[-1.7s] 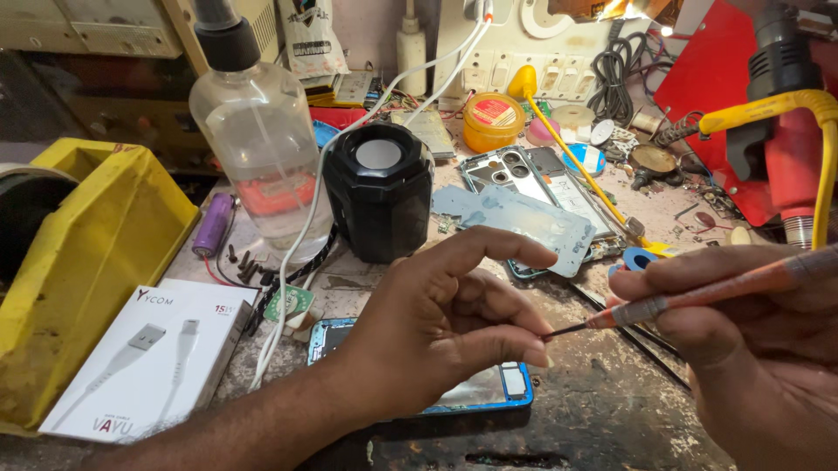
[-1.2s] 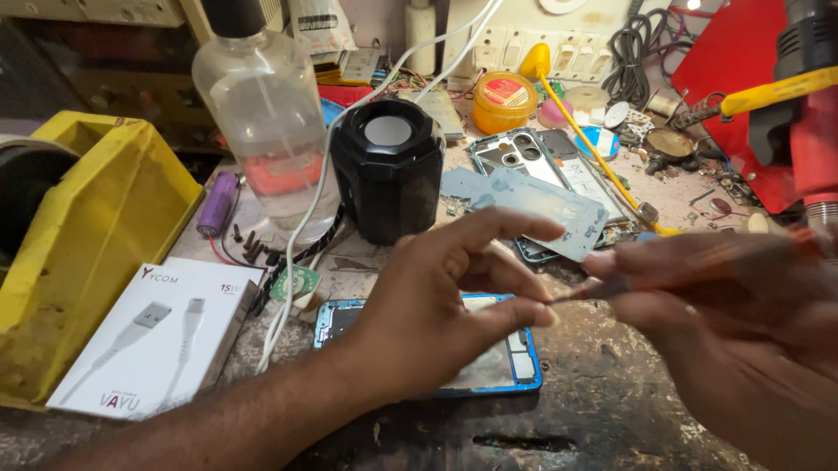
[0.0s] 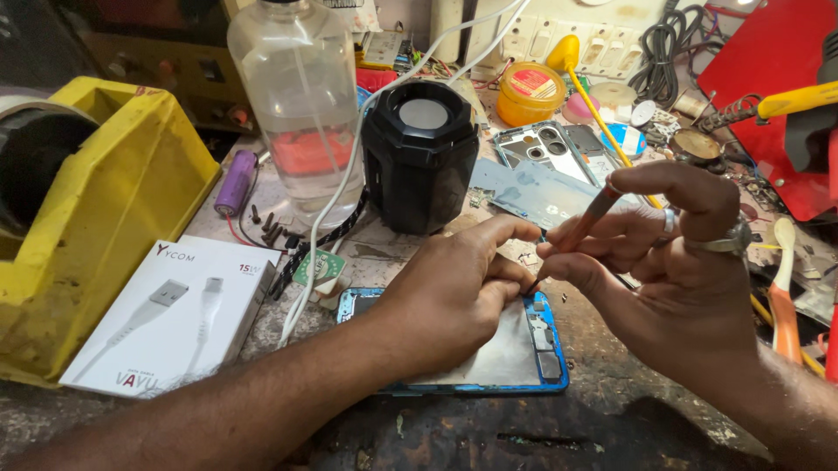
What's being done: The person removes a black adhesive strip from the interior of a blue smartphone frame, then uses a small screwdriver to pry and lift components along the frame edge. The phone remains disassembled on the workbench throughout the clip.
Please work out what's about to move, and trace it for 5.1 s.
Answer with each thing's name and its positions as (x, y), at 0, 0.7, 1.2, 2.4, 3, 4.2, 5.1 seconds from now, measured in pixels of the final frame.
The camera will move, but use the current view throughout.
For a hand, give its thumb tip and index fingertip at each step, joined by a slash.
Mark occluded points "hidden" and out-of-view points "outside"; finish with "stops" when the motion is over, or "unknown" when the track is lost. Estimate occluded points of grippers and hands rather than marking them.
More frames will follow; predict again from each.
small orange screwdriver: (580, 230) (573, 235) (571, 237) (575, 235) (575, 236) (586, 273) (587, 353)
left hand: (509, 286)/(536, 237) (519, 325)/(503, 303) (520, 327)/(490, 294) (522, 322)/(499, 291) (522, 324)/(502, 290) (521, 411)/(501, 292) (516, 413)/(500, 293)
right hand: (563, 262)/(627, 178) (565, 261)/(567, 217) (566, 266)/(612, 187) (563, 260)/(621, 178) (563, 265)/(620, 188) (589, 296)/(581, 279) (571, 377)/(557, 360)

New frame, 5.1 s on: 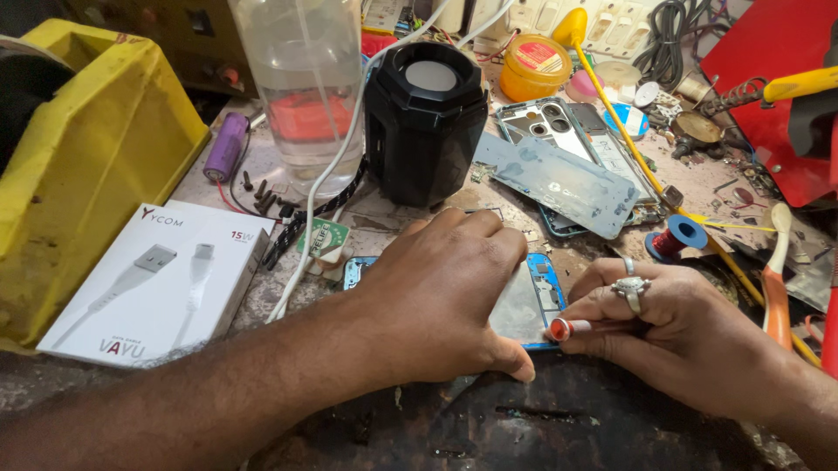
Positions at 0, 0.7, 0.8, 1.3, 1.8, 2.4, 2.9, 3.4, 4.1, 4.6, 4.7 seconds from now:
small orange screwdriver: (592, 327) (672, 289) (669, 293) (658, 293) (653, 290) (640, 290) (638, 289) (646, 294) (688, 254) (627, 269) (617, 269)
opened blue smartphone frame: (456, 304) (456, 304) (456, 304) (456, 304) (456, 304) (456, 304) (469, 304) (472, 306) (523, 336) (552, 352) (533, 351)
left hand: (522, 385)/(508, 265) (550, 326)/(520, 261) (551, 326)/(521, 259) (553, 332)/(520, 261) (553, 332)/(522, 261) (542, 326)/(525, 267) (530, 388)/(530, 268) (531, 388)/(525, 278) (567, 417)/(570, 338) (510, 422)/(510, 264) (437, 425)/(450, 278)
right hand: (575, 351)/(561, 334) (659, 302)/(659, 276) (658, 306)/(660, 279) (654, 301)/(692, 245) (643, 298)/(659, 262) (643, 320)/(697, 263) (615, 328)/(705, 255) (626, 327)/(726, 244) (656, 275)/(650, 267) (605, 281)/(593, 255) (598, 280)/(583, 257)

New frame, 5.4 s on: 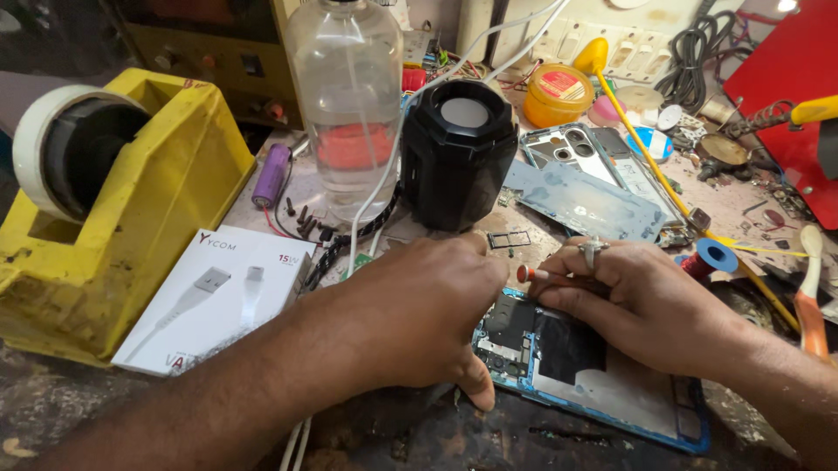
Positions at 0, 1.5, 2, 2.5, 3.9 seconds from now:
small orange screwdriver: (563, 280) (633, 230) (622, 239) (611, 243) (606, 248)
left hand: (480, 404)/(495, 285) (500, 312)/(518, 297) (508, 315)/(526, 298) stops
right hand: (549, 299)/(539, 280) (630, 242)/(712, 144) (614, 247)/(677, 181) (603, 253)/(672, 183) (593, 264)/(623, 215)

